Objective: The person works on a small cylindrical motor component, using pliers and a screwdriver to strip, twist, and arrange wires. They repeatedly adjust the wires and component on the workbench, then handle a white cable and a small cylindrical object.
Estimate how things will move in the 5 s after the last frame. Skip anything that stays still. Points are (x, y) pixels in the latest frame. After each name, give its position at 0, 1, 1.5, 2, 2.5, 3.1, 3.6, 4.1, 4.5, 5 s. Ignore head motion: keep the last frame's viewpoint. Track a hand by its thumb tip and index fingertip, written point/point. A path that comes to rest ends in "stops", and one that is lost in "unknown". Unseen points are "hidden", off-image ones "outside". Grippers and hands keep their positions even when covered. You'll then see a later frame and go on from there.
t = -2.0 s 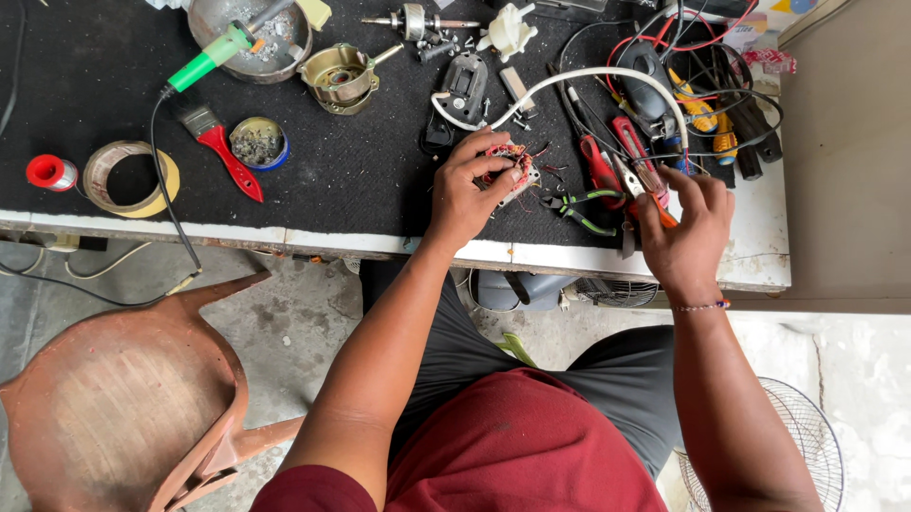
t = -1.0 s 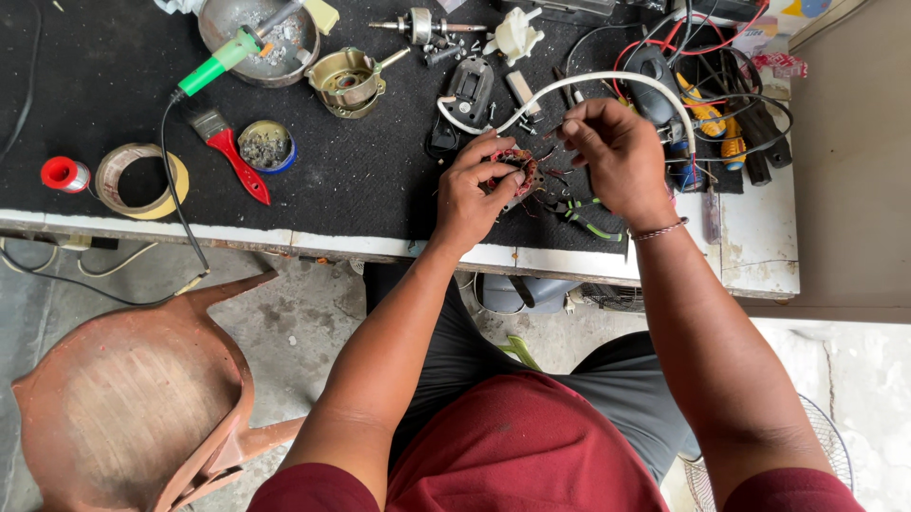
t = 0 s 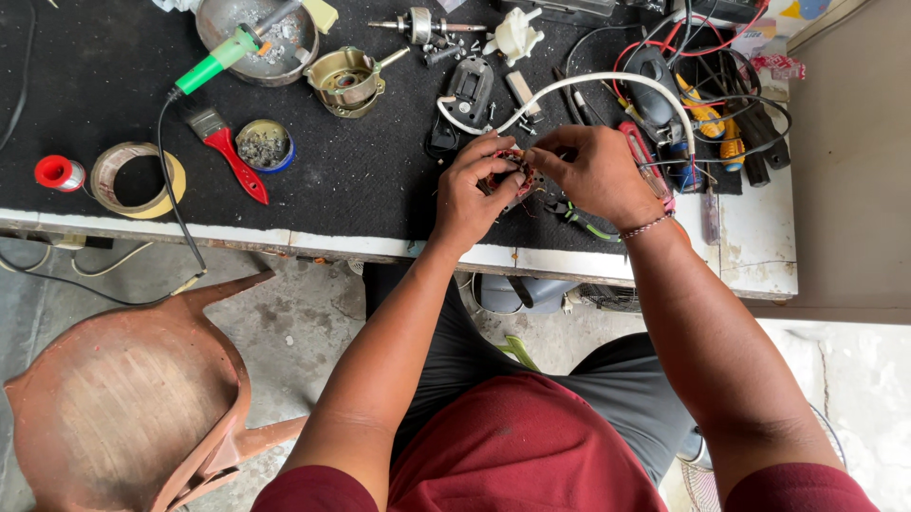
left hand: (523, 176)/(517, 168) (512, 173)/(516, 167) (510, 170)/(515, 166) (511, 170)/(516, 164) (514, 176)/(511, 173) (518, 181)/(516, 176) (519, 183)/(518, 178) (520, 184)/(519, 178) (507, 166)/(511, 150) (506, 157)/(510, 152)
right hand: (526, 155)/(531, 152) (542, 162)/(543, 163) (542, 168)/(542, 170) (529, 173)/(529, 165) (531, 174)/(531, 160) (535, 174)/(535, 162) (533, 169)/(534, 156) (535, 168)/(534, 154) (531, 169)/(532, 155) (532, 176)/(536, 153)

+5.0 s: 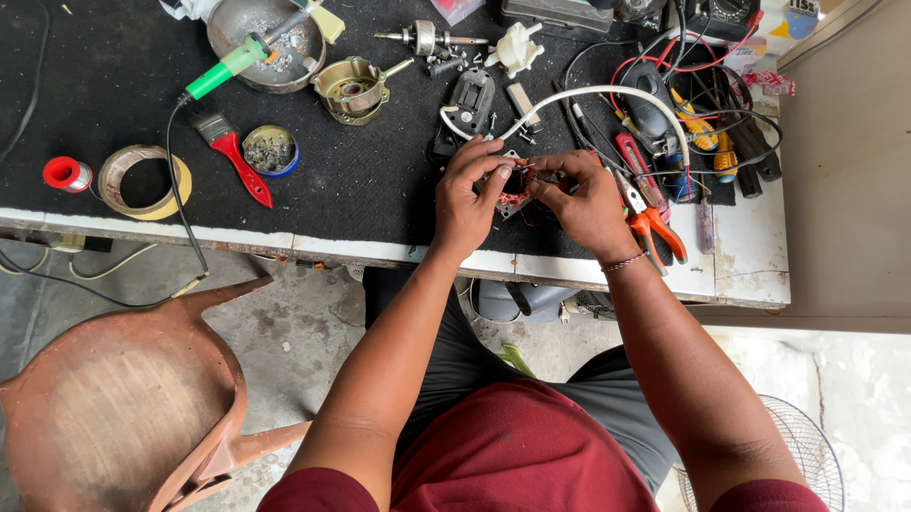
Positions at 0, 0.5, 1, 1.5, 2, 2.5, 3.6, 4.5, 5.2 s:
short thin dark wire: hidden hidden hidden hidden hidden (488, 153) hidden hidden (497, 227)
left hand: (507, 166)/(511, 162) (507, 167)/(512, 160) (502, 162)/(507, 156) (498, 163)/(500, 154) (486, 164)/(488, 156) (487, 170)/(483, 152) (499, 213)/(501, 206) stops
right hand: (532, 185)/(536, 163) (522, 179)/(524, 174) (521, 181)/(523, 177) (565, 174)/(566, 169) (604, 219)/(607, 215) (607, 226)/(609, 223) (563, 273)/(563, 266) (559, 274)/(558, 268) (510, 232)/(512, 224)

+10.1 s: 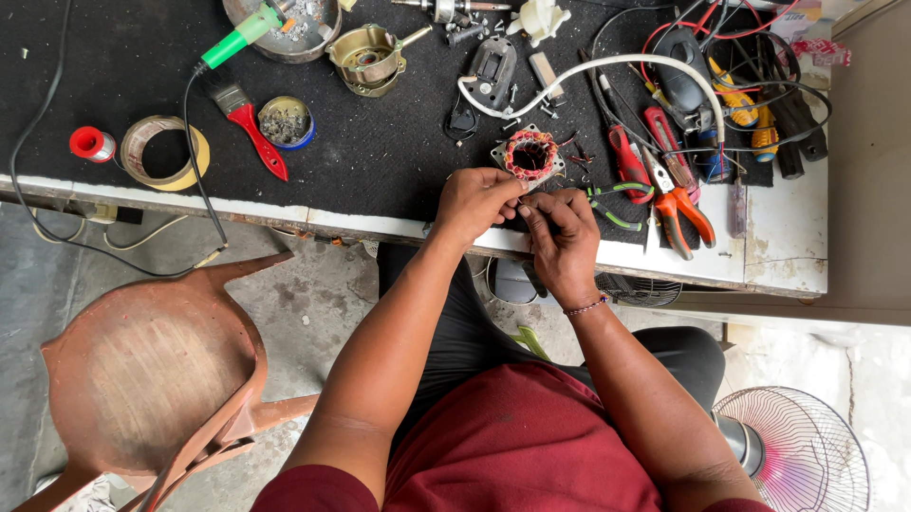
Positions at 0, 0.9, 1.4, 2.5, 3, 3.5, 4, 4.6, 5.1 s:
white cable: (623, 57) (623, 57) (623, 57) (623, 57) (623, 57) (623, 57) (677, 54) (663, 48) (635, 41)
short thin dark wire: (520, 202) (518, 203) (514, 201) (478, 178) (459, 185) (486, 174) stops
left hand: (522, 191)/(524, 191) (521, 191)/(523, 190) (506, 177)/(512, 180) (482, 180)/(487, 164) (466, 184)/(470, 159) (485, 182)/(482, 152) (524, 205)/(523, 172) (501, 134)/(481, 81) (495, 96)/(501, 76)
right hand: (526, 207)/(528, 200) (525, 208)/(526, 201) (522, 209)/(526, 200) (536, 218)/(537, 208) (639, 199)/(637, 204) (599, 108)/(604, 89) (515, 109)/(498, 79) (518, 113)/(512, 92) (495, 111)/(509, 67)

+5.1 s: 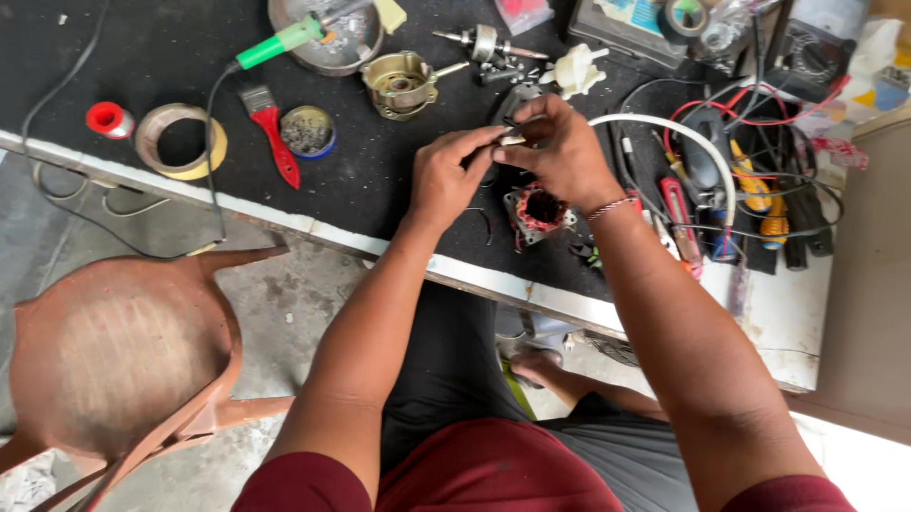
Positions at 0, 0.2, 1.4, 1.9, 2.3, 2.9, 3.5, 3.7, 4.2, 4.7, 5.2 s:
white cable: (641, 118) (634, 121) (753, 371) (486, 319) (471, 313) (445, 345) (392, 304) (378, 305) (400, 311) (398, 334) (395, 330)
green-handled wire cutters: (587, 255) (587, 255) (587, 255) (587, 255) (587, 255) (587, 255) (587, 255) (587, 255) (587, 255) (587, 255) (579, 277)
left hand: (498, 146)/(506, 129) (481, 135)/(490, 122) (505, 314)/(525, 254) (401, 308)/(421, 299) (390, 335)/(410, 327) (418, 409)/(440, 348) (529, 334)/(544, 317) (520, 329)/(534, 312) (521, 341)/(529, 328) (517, 346)/(531, 325) (509, 320)/(521, 301)
right hand: (496, 160)/(516, 120) (498, 150)/(521, 112) (900, 352)/(901, 326) (626, 332)/(610, 300) (596, 309)/(595, 297) (579, 316)/(584, 303) (567, 330)/(570, 302) (565, 333)/(571, 293) (540, 336)/(552, 322) (541, 326)/(546, 326) (576, 279)/(592, 244)

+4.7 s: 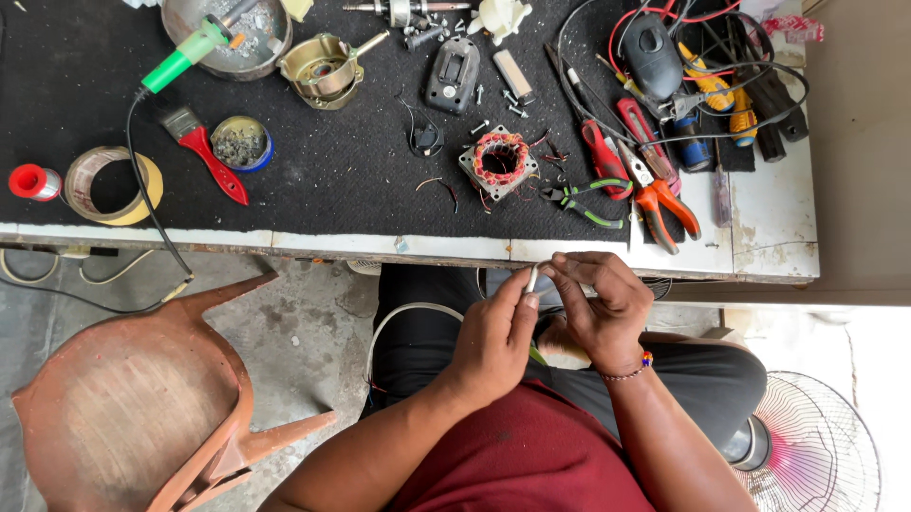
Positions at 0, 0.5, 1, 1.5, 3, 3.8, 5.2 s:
white cable: (400, 309) (395, 303) (391, 303) (408, 280) (405, 290) (399, 278) (404, 272)
green-handled wire cutters: (575, 198) (575, 201) (610, 183) (622, 280) (582, 286) (574, 289) (603, 295)
left hand: (528, 295)/(537, 271) (513, 268)/(522, 248) (516, 270)/(524, 251) (552, 290)/(569, 270) (553, 289)/(557, 257) (548, 292)/(556, 268) (550, 293)/(564, 271)
right hand: (548, 269)/(554, 267) (573, 215)/(582, 174) (614, 207)/(617, 170) (573, 293)/(577, 265) (562, 289)/(582, 235) (560, 296)/(578, 241) (577, 300)/(573, 264)

